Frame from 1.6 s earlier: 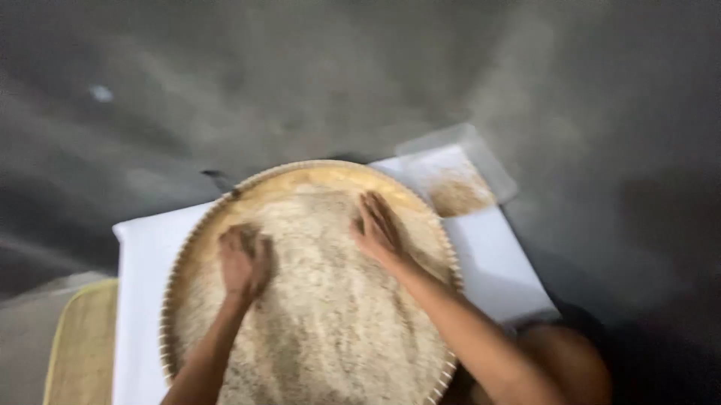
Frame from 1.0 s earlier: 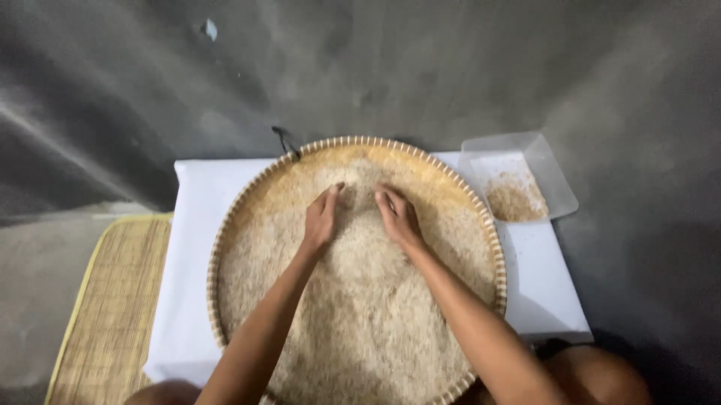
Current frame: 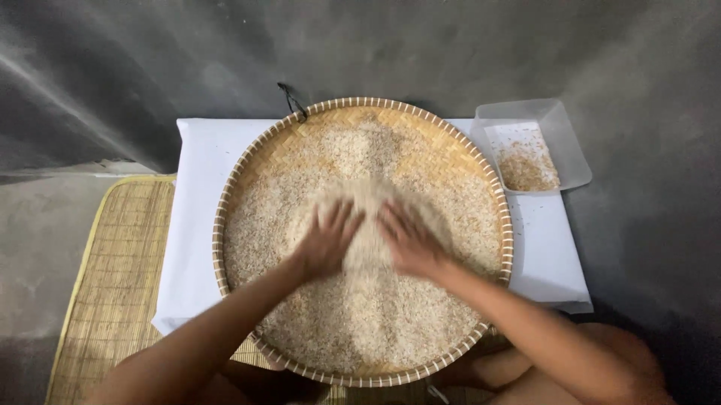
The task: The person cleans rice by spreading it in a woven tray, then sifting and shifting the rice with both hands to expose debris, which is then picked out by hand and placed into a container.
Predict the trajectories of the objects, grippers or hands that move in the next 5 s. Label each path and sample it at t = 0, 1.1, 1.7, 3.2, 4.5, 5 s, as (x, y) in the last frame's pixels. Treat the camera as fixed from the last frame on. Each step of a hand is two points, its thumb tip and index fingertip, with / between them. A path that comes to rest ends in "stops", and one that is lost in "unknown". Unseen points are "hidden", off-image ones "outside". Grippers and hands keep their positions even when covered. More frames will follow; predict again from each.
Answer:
left hand: (334, 258)/(363, 211) (356, 266)/(368, 197) (326, 306)/(318, 255) (358, 210)/(333, 186) (364, 292)/(385, 288) (384, 320)/(383, 317)
right hand: (400, 244)/(377, 215) (405, 257)/(382, 191) (410, 279)/(411, 230) (383, 220)/(394, 190) (423, 304)/(393, 289) (416, 281)/(400, 273)

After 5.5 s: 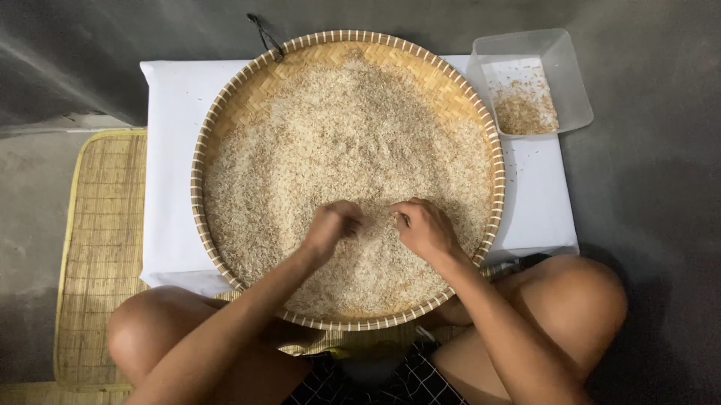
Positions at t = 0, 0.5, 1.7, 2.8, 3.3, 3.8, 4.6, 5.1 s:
left hand: (357, 216)/(366, 216) (337, 179)/(344, 186) (324, 181)/(336, 184) (318, 178)/(322, 182) (324, 199)/(323, 196) (315, 181)/(322, 181) (338, 187)/(341, 186) (319, 171)/(326, 172)
right hand: (399, 219)/(389, 212) (388, 224)/(385, 221) (372, 198)/(373, 191) (395, 168)/(396, 161) (384, 177)/(379, 169) (359, 179)/(359, 175) (376, 180)/(371, 173) (357, 182)/(357, 177)

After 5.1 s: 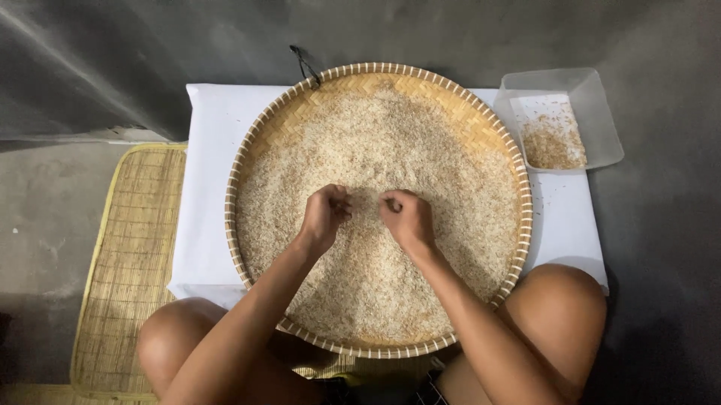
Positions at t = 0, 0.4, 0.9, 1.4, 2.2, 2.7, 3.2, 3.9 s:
left hand: (343, 192)/(350, 193) (340, 222)/(343, 220) (344, 210)/(348, 214) (345, 239)/(349, 241) (358, 213)/(365, 211) (354, 217)/(366, 206) stops
right hand: (379, 205)/(379, 200) (403, 199)/(399, 193) (406, 206)/(399, 199) (402, 224)/(394, 219) (416, 256)/(415, 253) (440, 229)/(436, 222) (412, 248)/(409, 246) (422, 231)/(417, 226)

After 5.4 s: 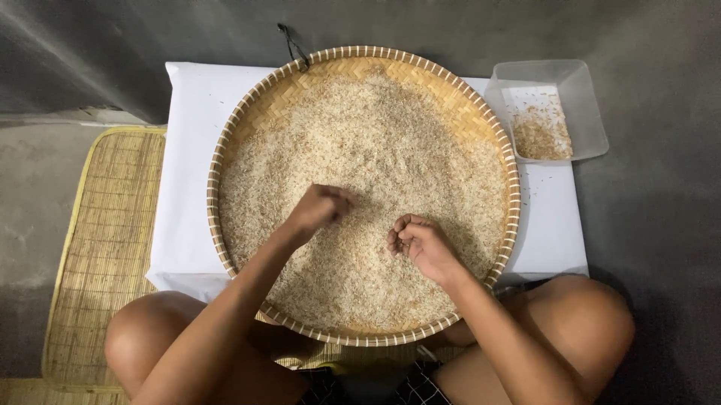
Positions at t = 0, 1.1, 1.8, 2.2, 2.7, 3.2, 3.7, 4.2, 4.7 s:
left hand: (345, 214)/(356, 207) (357, 248)/(358, 247) (357, 226)/(361, 230) (351, 227)/(360, 218) (338, 248)/(342, 251) (342, 215)/(351, 215) (344, 216)/(353, 214) stops
right hand: (402, 233)/(399, 227) (386, 231)/(382, 233) (388, 242)/(380, 236) (370, 267)/(363, 266) (401, 227)/(394, 219) (372, 257)/(365, 250) (406, 231)/(398, 223) (390, 268)/(390, 268) (395, 264)/(389, 264)

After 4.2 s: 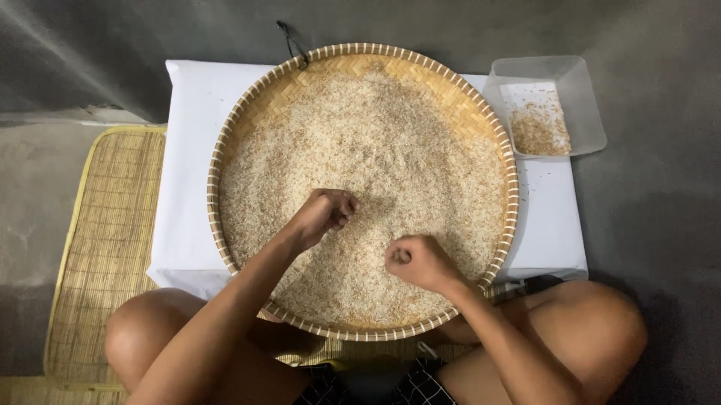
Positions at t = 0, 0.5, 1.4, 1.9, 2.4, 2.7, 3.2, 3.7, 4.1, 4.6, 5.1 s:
left hand: (348, 212)/(357, 207) (348, 209)/(357, 206) (351, 213)/(359, 208) (358, 268)/(360, 267) (354, 232)/(361, 234) (355, 243)/(355, 246) (347, 272)/(346, 270) (349, 225)/(357, 225) (349, 227)/(352, 225) (369, 239)/(368, 235) (342, 206)/(347, 207)
right hand: (390, 262)/(389, 262) (395, 258)/(388, 259) (394, 268)/(389, 265) (410, 242)/(403, 238) (385, 269)/(378, 263) (390, 250)/(382, 247) (408, 254)/(398, 248) (393, 299)/(390, 295) (421, 225)/(414, 218) (412, 239)/(407, 235) (410, 218)/(408, 215)

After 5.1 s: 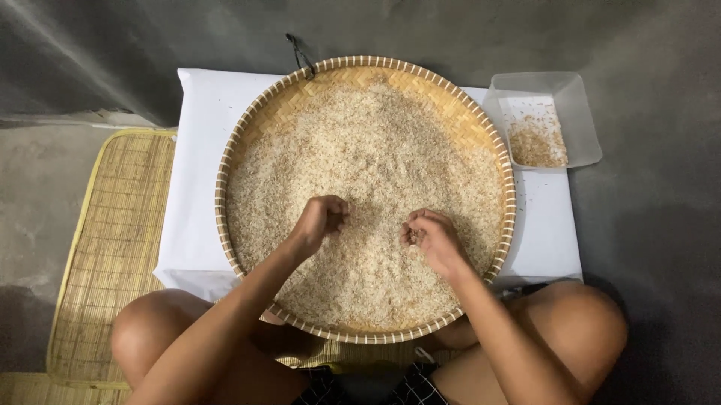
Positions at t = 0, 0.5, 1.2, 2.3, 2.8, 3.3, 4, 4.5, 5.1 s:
left hand: (342, 211)/(348, 212) (333, 236)/(333, 240) (340, 248)/(332, 253) (339, 230)/(342, 231) (341, 198)/(344, 206) (351, 226)/(352, 224) (346, 218)/(346, 218) (348, 235)/(348, 237) (347, 202)/(353, 205)
right hand: (408, 224)/(406, 222) (401, 223)/(397, 214) (378, 244)/(373, 242) (385, 211)/(379, 203) (373, 223)/(371, 221) (396, 207)/(390, 201) (377, 224)/(371, 222) (391, 211)/(384, 204) (371, 213)/(371, 207)

